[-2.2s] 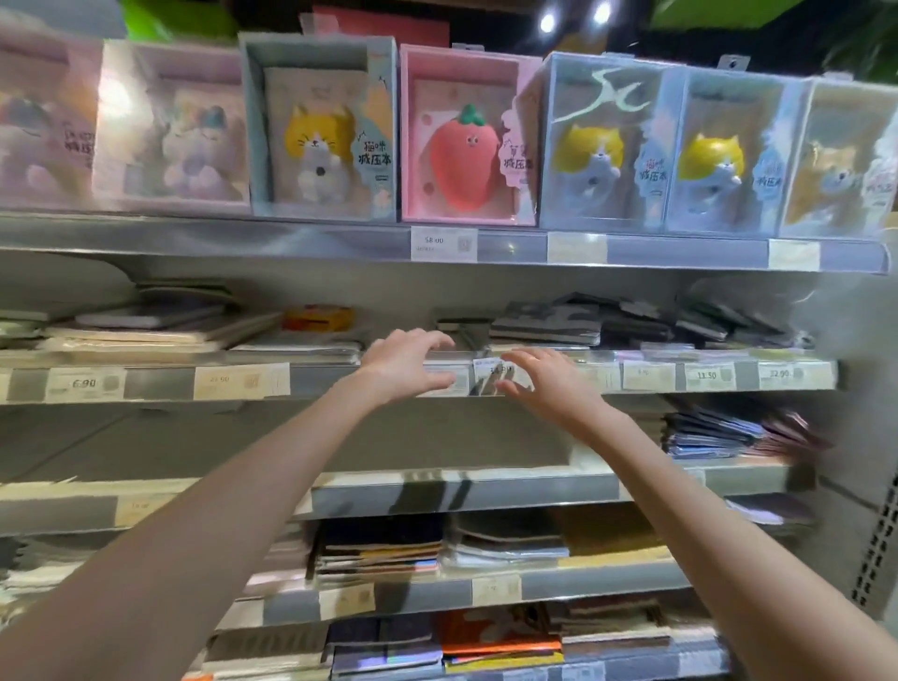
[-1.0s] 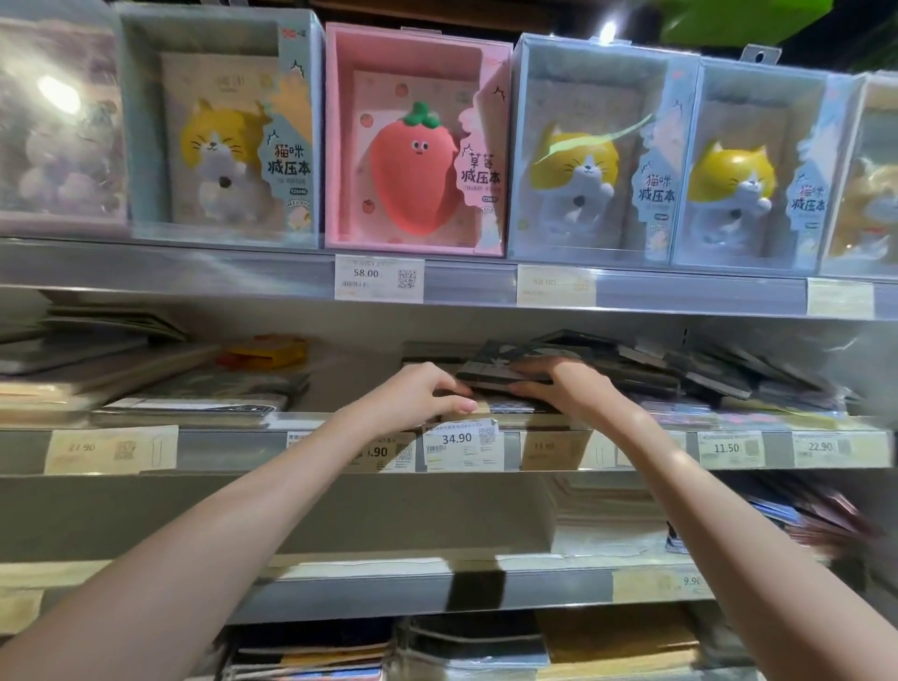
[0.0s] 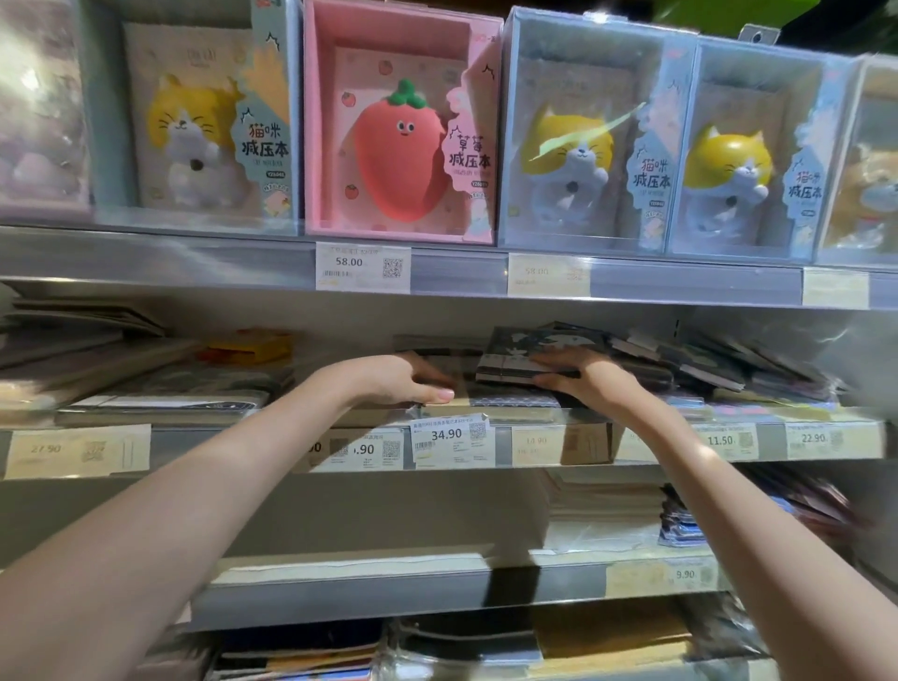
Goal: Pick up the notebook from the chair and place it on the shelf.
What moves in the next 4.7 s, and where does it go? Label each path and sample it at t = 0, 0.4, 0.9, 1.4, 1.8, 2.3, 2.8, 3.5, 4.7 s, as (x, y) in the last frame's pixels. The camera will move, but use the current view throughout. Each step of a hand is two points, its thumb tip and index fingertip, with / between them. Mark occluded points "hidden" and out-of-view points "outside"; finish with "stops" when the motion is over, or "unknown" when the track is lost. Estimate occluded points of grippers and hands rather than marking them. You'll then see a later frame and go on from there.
dark checkered notebook with tan band: (484, 403) (484, 402) (481, 400) (397, 382) (384, 400) (382, 398) (327, 434) outside outside
green cartoon rabbit notebook: (533, 358) (533, 356) (537, 356) (538, 354) (509, 369) (503, 376) (447, 396) outside outside
left hand: (455, 390)/(441, 386) (455, 399)/(435, 385) (436, 388)/(441, 391) (313, 369)/(363, 371) (375, 441)/(389, 391) (357, 425)/(393, 387) (304, 429)/(331, 398) outside outside
right hand: (533, 377)/(529, 354) (532, 377)/(529, 353) (535, 377)/(531, 354) (549, 363)/(540, 353) (519, 413)/(514, 365) (533, 400)/(524, 366) (515, 404)/(503, 371) outside outside

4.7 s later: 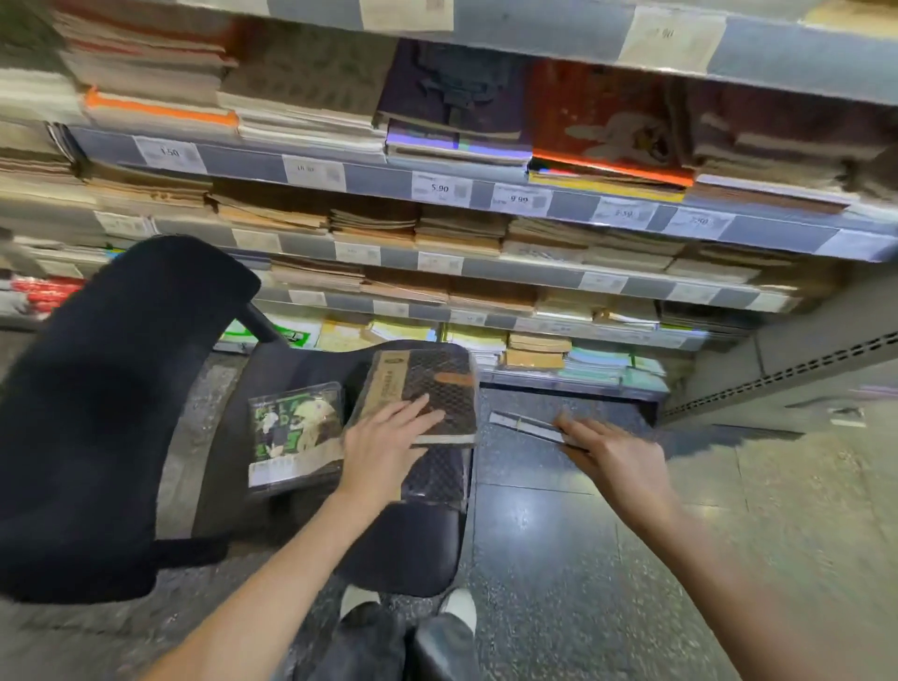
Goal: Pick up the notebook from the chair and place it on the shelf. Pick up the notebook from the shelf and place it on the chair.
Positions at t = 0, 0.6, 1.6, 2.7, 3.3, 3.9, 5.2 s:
dark checkered notebook with tan band: (420, 395) (409, 414) (409, 414) (409, 414) (409, 414) (409, 414) hidden
green cartoon rabbit notebook: (536, 428) (508, 435) (274, 383) (275, 410) (153, 468) (153, 468) hidden
left hand: (425, 465)/(441, 422) (489, 446)/(484, 397) (266, 423)/(258, 392) (319, 455)/(329, 417) (352, 363)/(369, 320) outside unknown
right hand: (559, 450)/(554, 425) (539, 451)/(530, 431) (403, 463)/(397, 403) (410, 449)/(405, 409) (420, 355)/(429, 331) outside unknown

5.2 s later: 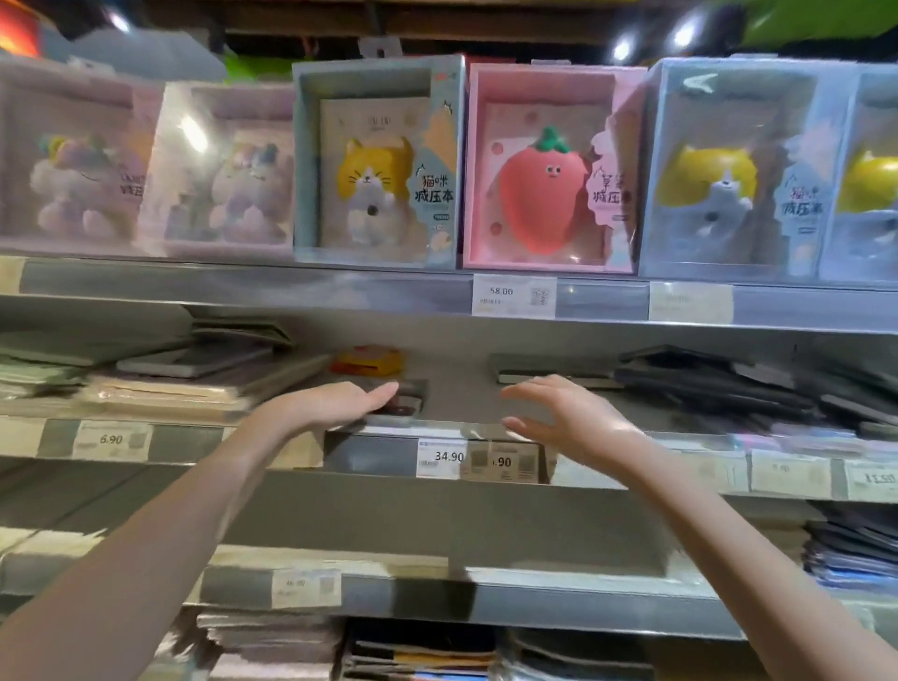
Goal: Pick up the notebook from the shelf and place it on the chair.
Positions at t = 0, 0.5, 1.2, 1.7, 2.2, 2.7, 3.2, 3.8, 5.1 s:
green cartoon rabbit notebook: (372, 403) (410, 396) (407, 391) (389, 406) (387, 411) (376, 412) (373, 413) (351, 369) outside
dark checkered notebook with tan band: (554, 376) (546, 370) (537, 378) (498, 397) (511, 408) (510, 411) (509, 408) (486, 342) outside
left hand: (401, 382)/(378, 427) (422, 413)/(429, 393) (415, 395)/(414, 384) (409, 401)/(427, 388) (402, 403)/(416, 384) (378, 417)/(406, 392) (384, 411)/(408, 390) (330, 370)/(363, 334) outside
right hand: (500, 415)/(492, 388) (539, 388)/(533, 367) (521, 394)/(512, 375) (501, 406)/(484, 388) (528, 422)/(505, 397) (524, 460)/(505, 396) (523, 435)/(512, 405) (516, 353)/(519, 316) outside

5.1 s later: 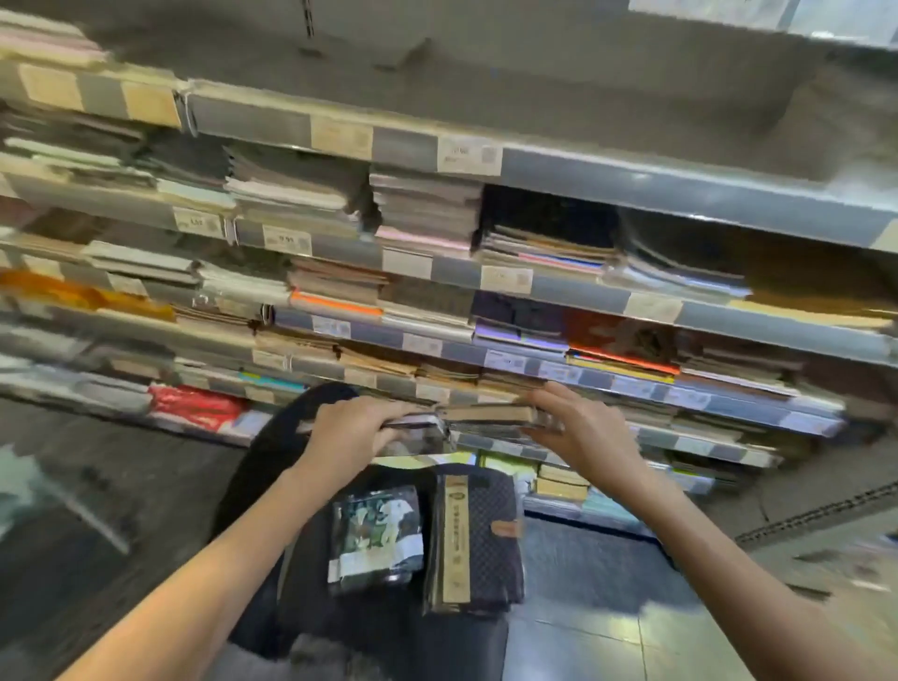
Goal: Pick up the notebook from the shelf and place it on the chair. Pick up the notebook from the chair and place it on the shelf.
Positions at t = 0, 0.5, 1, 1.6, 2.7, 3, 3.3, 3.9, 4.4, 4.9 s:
green cartoon rabbit notebook: (393, 423) (361, 495) (382, 527) (395, 530) (395, 530) (395, 530) (395, 530) (395, 530) hidden hidden
dark checkered notebook with tan band: (494, 417) (473, 484) (481, 492) (491, 490) (495, 532) (496, 532) (501, 534) (501, 534) hidden hidden
left hand: (412, 421)/(427, 391) (372, 493)/(381, 472) (415, 551)/(410, 515) (470, 501)/(469, 484) (473, 603)/(470, 557) (475, 585)/(471, 543) (480, 554)/(484, 521) (540, 382)/(544, 353) (643, 215)/(654, 185) outside
right hand: (517, 424)/(512, 396) (515, 504)/(501, 478) (504, 511)/(495, 494) (504, 528)/(504, 494) (510, 612)/(504, 563) (518, 587)/(512, 554) (536, 552)/(528, 525) (615, 401)/(615, 365) (715, 256)/(714, 215) outside

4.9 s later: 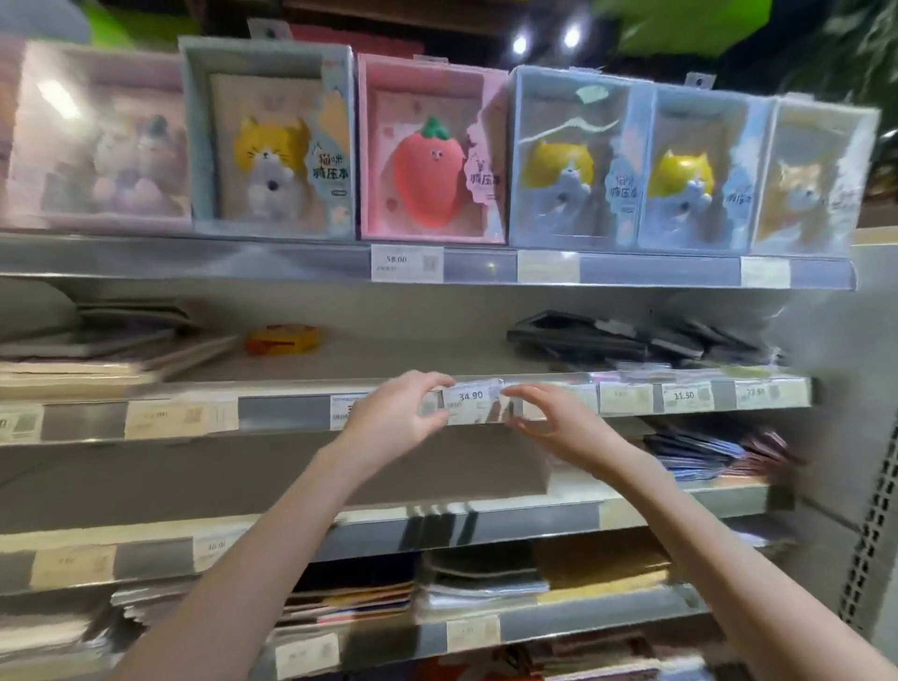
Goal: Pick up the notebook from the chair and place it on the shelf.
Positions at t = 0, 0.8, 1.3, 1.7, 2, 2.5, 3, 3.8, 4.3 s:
dark checkered notebook with tan band: (575, 338) (558, 336) (538, 344) (553, 343) (550, 341) (553, 349) (537, 344) (527, 359) (529, 308)
green cartoon rabbit notebook: hidden (665, 338) (665, 338) (649, 332) (648, 335) (629, 333) (629, 332) (617, 349) (626, 323)
left hand: (450, 404)/(456, 377) (489, 347)/(489, 335) (495, 351)/(497, 337) (599, 353)/(582, 348) (624, 358)/(611, 344) (570, 365)/(574, 353) (555, 356)/(556, 337) (516, 388)/(523, 355) (490, 317)/(500, 279)
right hand: (508, 416)/(500, 384) (576, 350)/(572, 324) (551, 352)/(547, 336) (654, 354)/(644, 330) (659, 354)/(653, 326) (639, 347)/(638, 323) (642, 345)/(640, 331) (646, 371)/(627, 339) (659, 333)/(643, 310)

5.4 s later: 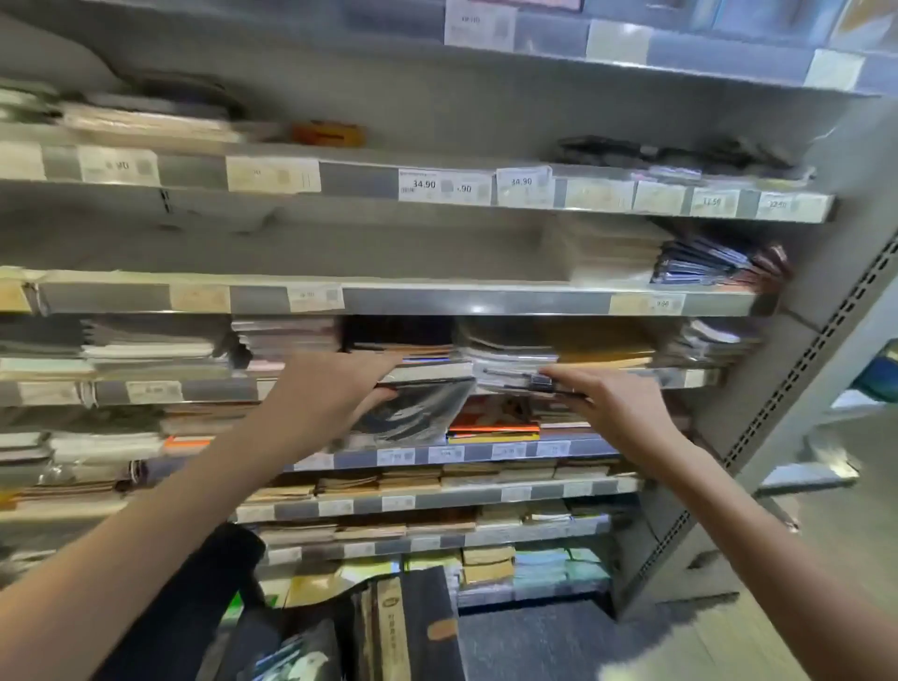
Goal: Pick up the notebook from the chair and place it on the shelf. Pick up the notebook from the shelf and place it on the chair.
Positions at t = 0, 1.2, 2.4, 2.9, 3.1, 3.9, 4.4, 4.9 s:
dark checkered notebook with tan band: (414, 397) (419, 609) (422, 630) (422, 630) (422, 630) (421, 626) (419, 625) (413, 630)
green cartoon rabbit notebook: (526, 381) (528, 638) (378, 590) (271, 658) (276, 666) (283, 667) outside outside
left hand: (386, 401)/(397, 365) (425, 656)/(426, 627) (350, 620)/(351, 597) outside/(280, 678) outside outside/(307, 674) outside (344, 630)/(353, 623)
right hand: (560, 404)/(542, 368) (560, 661)/(543, 632) (432, 607)/(418, 552) (395, 658)/(387, 621) outside/(402, 656) (403, 676)/(392, 638) (404, 675)/(394, 637) (411, 603)/(412, 580)

